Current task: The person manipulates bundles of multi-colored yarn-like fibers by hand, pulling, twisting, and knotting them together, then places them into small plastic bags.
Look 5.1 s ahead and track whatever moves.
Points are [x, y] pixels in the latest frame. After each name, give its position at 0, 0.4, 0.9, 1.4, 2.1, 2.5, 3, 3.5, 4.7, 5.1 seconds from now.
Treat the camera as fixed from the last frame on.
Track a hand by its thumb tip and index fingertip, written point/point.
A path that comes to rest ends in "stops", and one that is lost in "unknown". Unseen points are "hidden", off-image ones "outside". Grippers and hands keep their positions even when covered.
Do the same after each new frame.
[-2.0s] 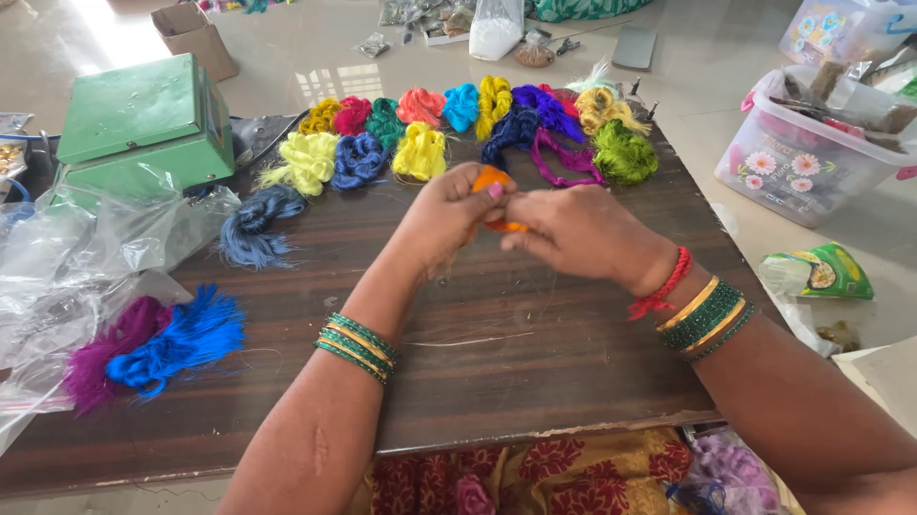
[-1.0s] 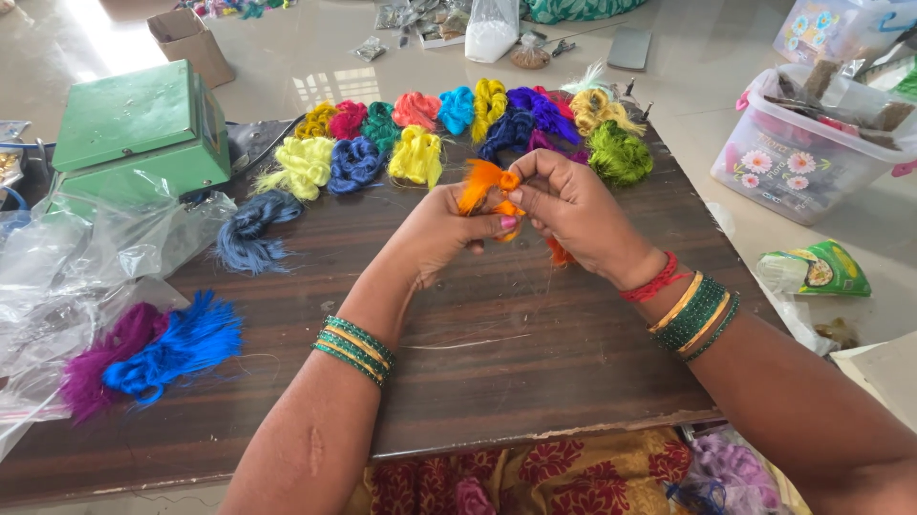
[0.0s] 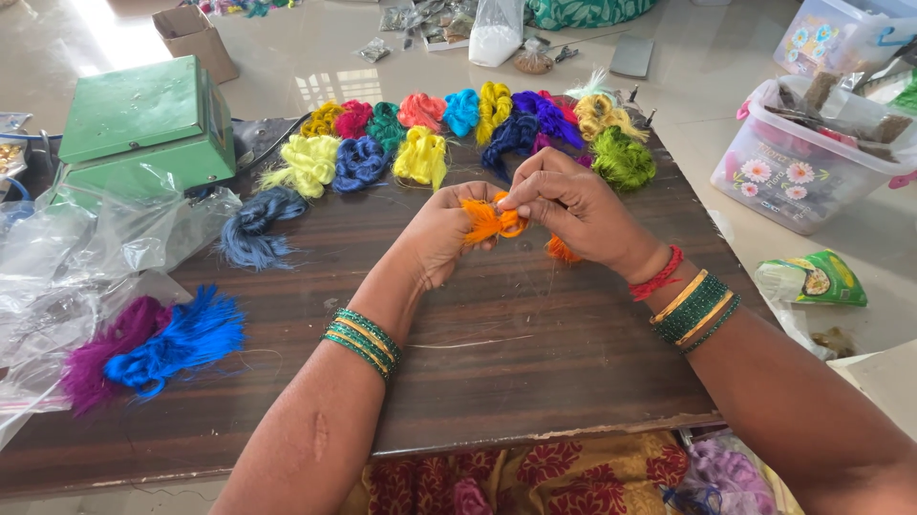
orange thread bundle: [503, 223] [515, 229] [518, 215] [533, 213] [518, 209] [511, 192] [502, 171] [470, 199] [478, 224] [506, 214]
left hand: [501, 211]/[512, 206] [513, 207]/[517, 208] [518, 195]/[508, 196] [519, 204]/[513, 191] [507, 215]/[492, 202] [476, 173]/[469, 180] [437, 160]/[430, 168] [344, 158]/[324, 154] [473, 157]/[488, 157] [512, 207]/[519, 221]
right hand: [522, 210]/[505, 208] [520, 233]/[528, 227] [520, 203]/[519, 190] [534, 194]/[539, 178] [523, 208]/[527, 194] [525, 198]/[528, 179] [537, 184]/[542, 173] [559, 219]/[546, 216] [504, 251]/[500, 231] [536, 205]/[514, 186]

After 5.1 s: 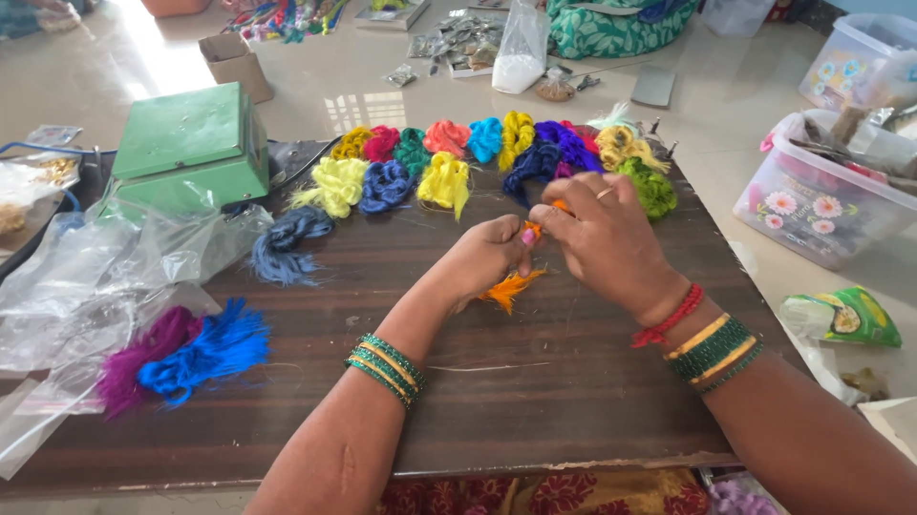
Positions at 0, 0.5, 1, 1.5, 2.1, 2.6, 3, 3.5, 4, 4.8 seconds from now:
orange thread bundle: [527, 240] [522, 222] [525, 215] [527, 213] [528, 245] [525, 240] [536, 243] [531, 219] [537, 232] [544, 209]
left hand: [534, 233]/[539, 247] [527, 223]/[544, 241] [533, 230]/[545, 221] [529, 223]/[547, 227] [534, 235]/[522, 219] [527, 229]/[530, 222] [535, 223]/[541, 235] [524, 220]/[517, 223] [527, 225]/[515, 227] [534, 224]/[529, 192]
right hand: [557, 233]/[536, 215] [562, 211]/[548, 172] [536, 232]/[521, 211] [534, 238]/[529, 223] [541, 236]/[533, 217] [541, 228]/[535, 215] [556, 220]/[546, 203] [571, 213]/[560, 203] [566, 224]/[552, 198] [568, 191]/[553, 195]

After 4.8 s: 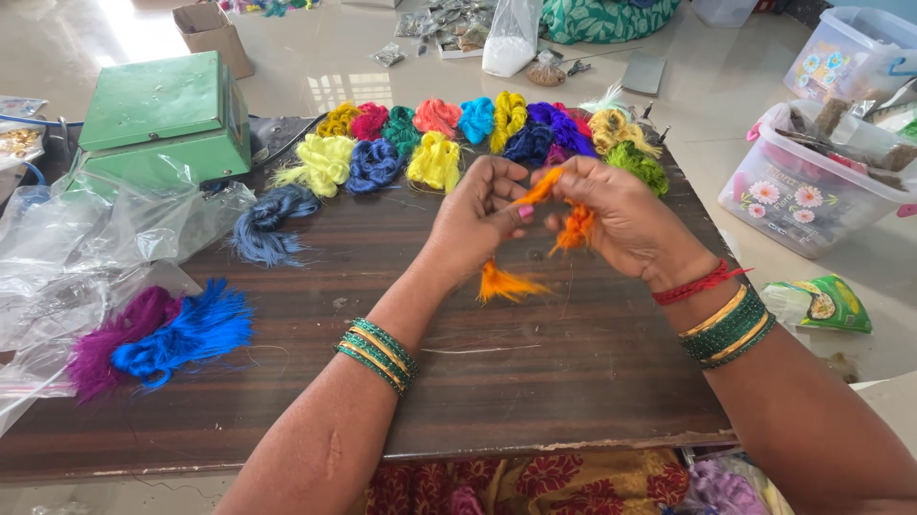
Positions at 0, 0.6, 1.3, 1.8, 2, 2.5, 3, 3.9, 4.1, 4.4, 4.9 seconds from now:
orange thread bundle: [540, 193] [595, 198] [524, 221] [471, 193] [396, 148] [343, 214] [357, 219] [355, 216] [343, 224] stops
green thread bundle: hidden hidden hidden hidden hidden hidden hidden [809, 472] [809, 472] [834, 475] [878, 479]
small clear plastic bag: hidden hidden hidden hidden hidden hidden hidden [809, 472] [809, 472] [834, 474] [878, 478]
left hand: [530, 209]/[525, 176] [573, 261]/[561, 265] [514, 213]/[506, 200] [485, 181]/[499, 193] [408, 157]/[399, 157] [334, 174]/[307, 160] [361, 190]/[314, 160] [323, 218]/[256, 163] [318, 163]/[285, 122] [362, 138]/[334, 114] [520, 223]/[527, 178]
right hand: [565, 175]/[550, 180] [624, 136]/[615, 141] [524, 215]/[498, 200] [495, 264]/[480, 221] [489, 270]/[467, 211] [502, 258]/[482, 237] [731, 237]/[707, 220] outside/[755, 510] [791, 503]/[780, 480] [793, 459]/[815, 443] [908, 469]/[903, 458]

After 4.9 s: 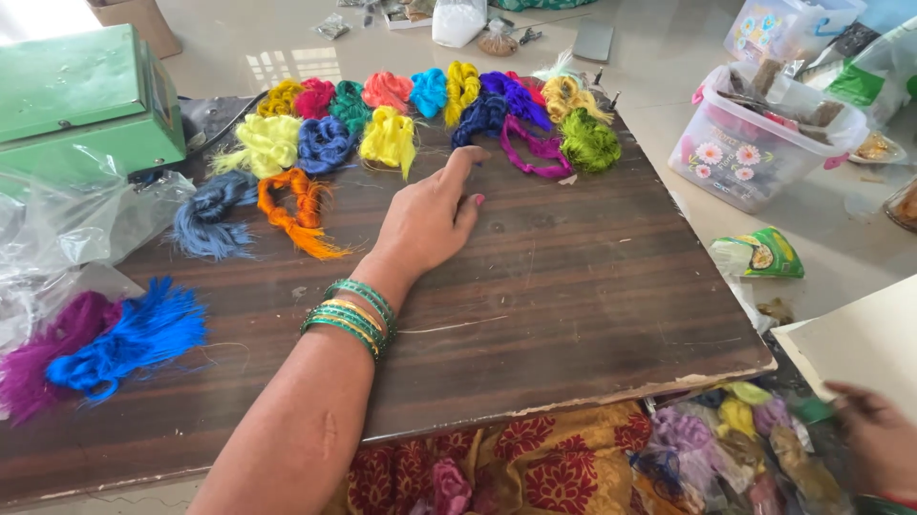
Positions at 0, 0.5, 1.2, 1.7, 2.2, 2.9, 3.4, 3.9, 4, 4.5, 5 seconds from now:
green thread bundle: [812, 411] [690, 268] [469, 180] [481, 269] [481, 269] [427, 170] [448, 207] [440, 217] [439, 221] [464, 208] [462, 197]
small clear plastic bag: [812, 409] [678, 261] [463, 184] [474, 190] hidden hidden hidden hidden hidden hidden hidden
left hand: [475, 199]/[479, 152] [528, 228]/[541, 220] [461, 189]/[455, 175] [481, 244]/[493, 195] [489, 295]/[513, 245] [413, 136]/[435, 133] [451, 174]/[468, 167] [443, 182]/[437, 169] [448, 188]/[444, 173] [456, 171]/[459, 162] [451, 171]/[451, 161]
right hand: [837, 398]/[833, 390] [713, 227]/[706, 215] [492, 167]/[487, 158] [499, 161]/[500, 156] [716, 166]/[757, 128] [444, 261]/[429, 197] [750, 234]/[742, 215] [431, 202]/[430, 158] [452, 203]/[444, 168] [485, 175]/[479, 159] [470, 176]/[459, 162]

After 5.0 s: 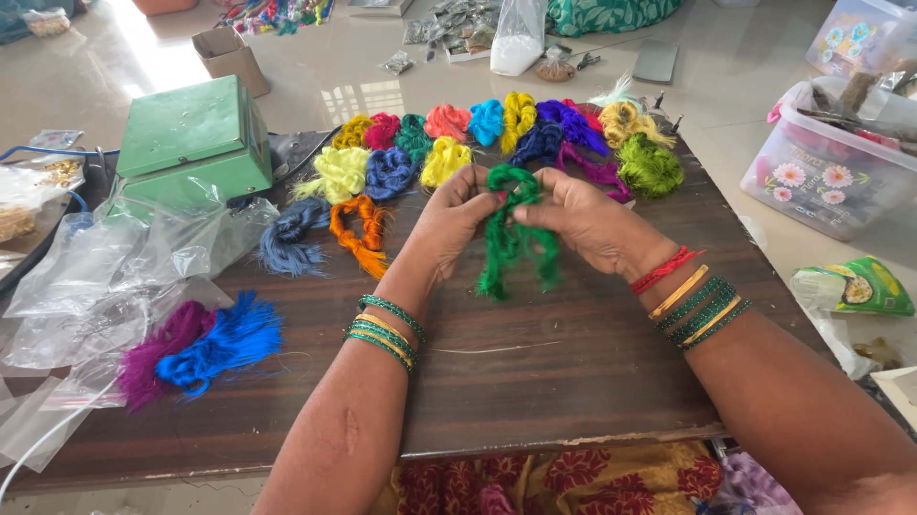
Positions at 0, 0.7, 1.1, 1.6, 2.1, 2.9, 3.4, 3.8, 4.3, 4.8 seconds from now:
green thread bundle: [514, 220] [501, 224] [522, 206] [523, 211] [513, 207] [536, 222] [532, 233] [541, 190] [488, 203] [492, 203]
left hand: [504, 196]/[504, 186] [505, 194]/[502, 190] [505, 202]/[501, 188] [523, 218]/[507, 184] [506, 187]/[513, 180] [488, 201]/[502, 191] [512, 202]/[515, 196] [498, 202]/[490, 207] [446, 179]/[464, 161] [483, 188]/[511, 181]
right hand: [523, 200]/[512, 187] [513, 212]/[502, 186] [552, 176]/[553, 170] [537, 191]/[535, 181] [543, 178]/[537, 173] [553, 167]/[547, 166] [534, 203]/[523, 190] [563, 175]/[555, 169] [695, 210]/[681, 206] [499, 254]/[480, 182]

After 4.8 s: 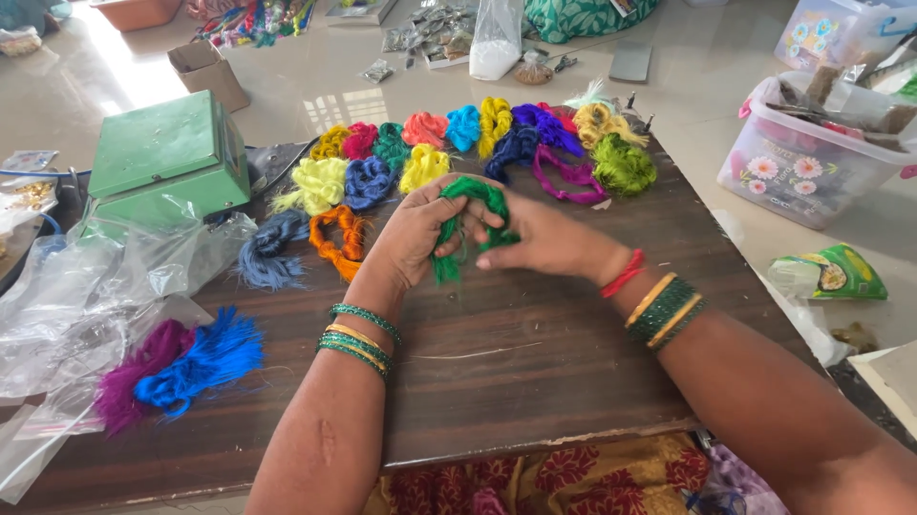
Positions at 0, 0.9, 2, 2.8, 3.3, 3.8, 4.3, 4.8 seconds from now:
green thread bundle: [473, 207] [517, 229] [523, 238] [529, 257] stops
left hand: [464, 193]/[492, 186] [468, 215]/[485, 207] [497, 215]/[487, 180] [489, 221]/[489, 211] [491, 216]/[488, 209] [502, 227]/[489, 221] [486, 226]/[482, 223] [489, 226]/[475, 228]
right hand: [483, 258]/[462, 187] [516, 205]/[492, 187] [516, 204]/[516, 186] [510, 220]/[508, 203] [510, 219]/[509, 203] [511, 222]/[508, 209] [512, 220]/[500, 207] [501, 227]/[497, 216]

